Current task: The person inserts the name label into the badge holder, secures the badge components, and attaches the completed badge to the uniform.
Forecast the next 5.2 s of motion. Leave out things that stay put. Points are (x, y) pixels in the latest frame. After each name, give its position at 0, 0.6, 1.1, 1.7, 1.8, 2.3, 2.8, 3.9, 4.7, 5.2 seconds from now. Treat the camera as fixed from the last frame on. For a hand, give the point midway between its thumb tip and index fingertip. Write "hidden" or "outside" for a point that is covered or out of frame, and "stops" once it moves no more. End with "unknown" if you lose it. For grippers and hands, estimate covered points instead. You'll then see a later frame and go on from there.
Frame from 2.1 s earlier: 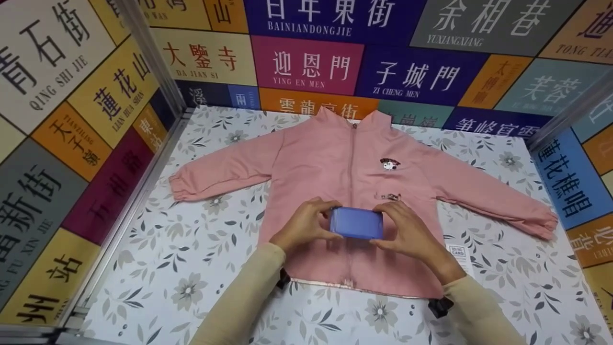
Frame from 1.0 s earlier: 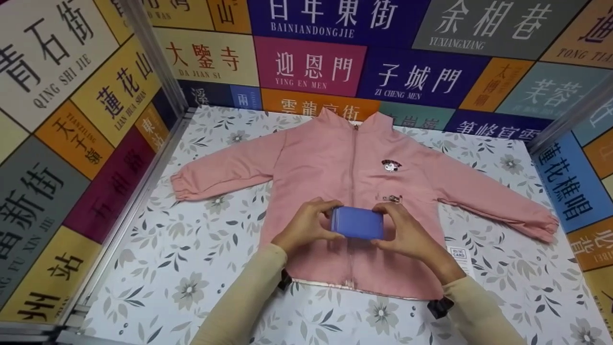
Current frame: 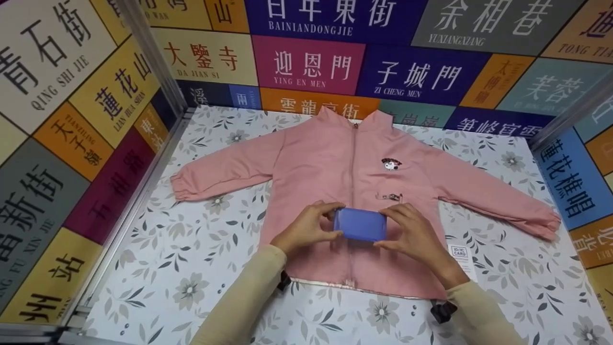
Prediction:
blue badge holder back cover: (362, 224) (362, 224) (362, 223) (368, 223) (368, 222) (365, 221) (367, 222) (371, 221) (379, 220) (383, 222)
left hand: (349, 215) (349, 211) (346, 210) (342, 208) stops
right hand: (382, 224) (382, 222) (382, 221) (386, 222) (387, 221) (384, 221) (386, 221) (391, 220) (398, 219) (403, 219)

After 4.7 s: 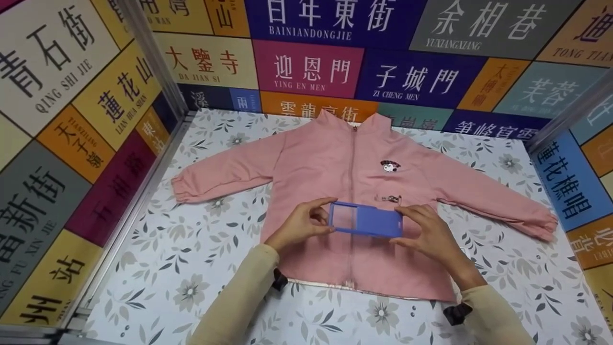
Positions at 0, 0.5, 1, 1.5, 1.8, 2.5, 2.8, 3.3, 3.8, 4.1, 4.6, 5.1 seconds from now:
blue badge holder back cover: (379, 221) (384, 222) (392, 222) (395, 223) (395, 223) stops
right hand: (398, 221) (402, 221) (411, 221) (414, 222) (414, 222) (408, 220) (409, 220) (408, 221) (417, 214) (437, 216) (468, 242) (471, 244)

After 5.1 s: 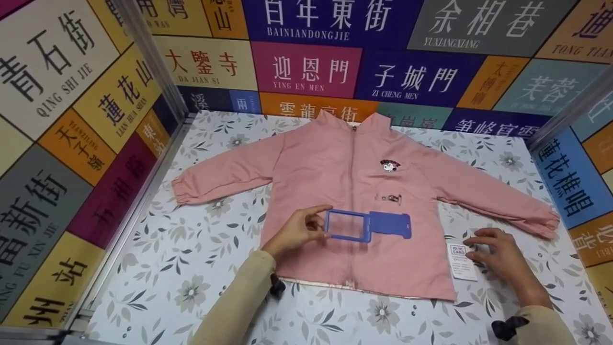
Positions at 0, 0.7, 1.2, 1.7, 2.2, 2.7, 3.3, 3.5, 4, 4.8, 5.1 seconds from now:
blue badge holder frame with clear window: (348, 225) (348, 227) (349, 227) (348, 227) (351, 226) (355, 223) (359, 222) stops
white printed name label: (462, 262) (461, 260) (461, 259) (467, 256) (462, 222) (422, 210) (398, 219) (396, 219) (394, 220) stops
left hand: (337, 217) (338, 218) (338, 219) (338, 219) (341, 218) (344, 215) (347, 215) stops
right hand: (472, 242) (471, 245) (474, 242) (480, 236) (488, 214) (447, 208) (424, 217) (421, 218) (418, 220) (413, 223) (412, 223)

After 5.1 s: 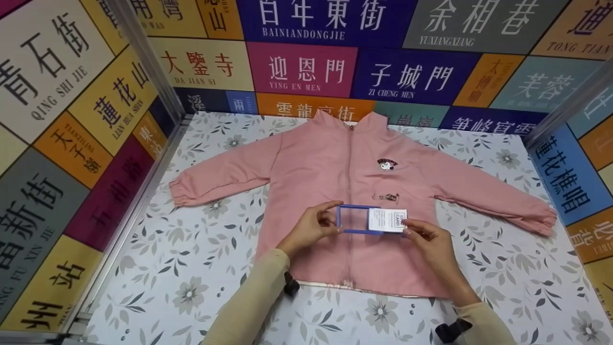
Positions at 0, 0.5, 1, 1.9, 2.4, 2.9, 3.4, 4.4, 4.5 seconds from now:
white printed name label: (387, 220) (384, 219) (379, 219) (374, 220) (372, 220) (370, 220) stops
right hand: (409, 222) (405, 221) (400, 219) (394, 219) (392, 218) (389, 217) stops

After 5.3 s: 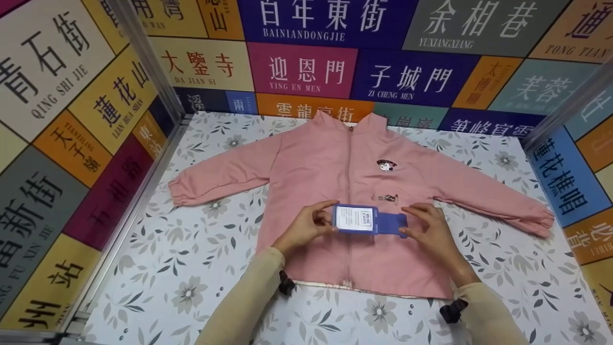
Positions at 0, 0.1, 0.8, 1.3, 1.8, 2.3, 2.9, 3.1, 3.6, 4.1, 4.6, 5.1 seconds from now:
blue badge holder back cover: (388, 223) (388, 223) (387, 224) (388, 225) (398, 216) (393, 217) (386, 221) (386, 222) (388, 222) (387, 222) stops

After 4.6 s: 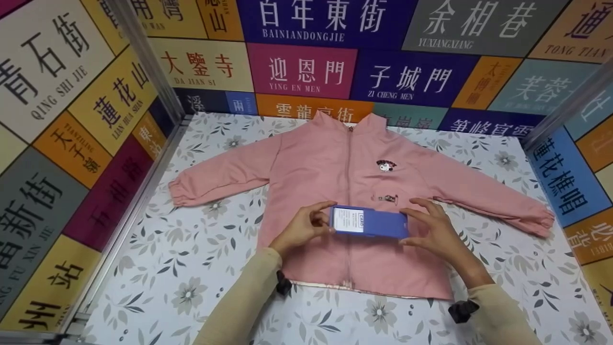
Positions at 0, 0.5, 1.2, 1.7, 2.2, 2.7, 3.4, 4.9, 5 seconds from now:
blue badge holder back cover: (385, 223) (383, 224) (377, 225) (376, 225) (373, 225) (370, 225) (368, 225) stops
right hand: (406, 221) (403, 221) (397, 222) (396, 222) (394, 222) (391, 222) (389, 223) stops

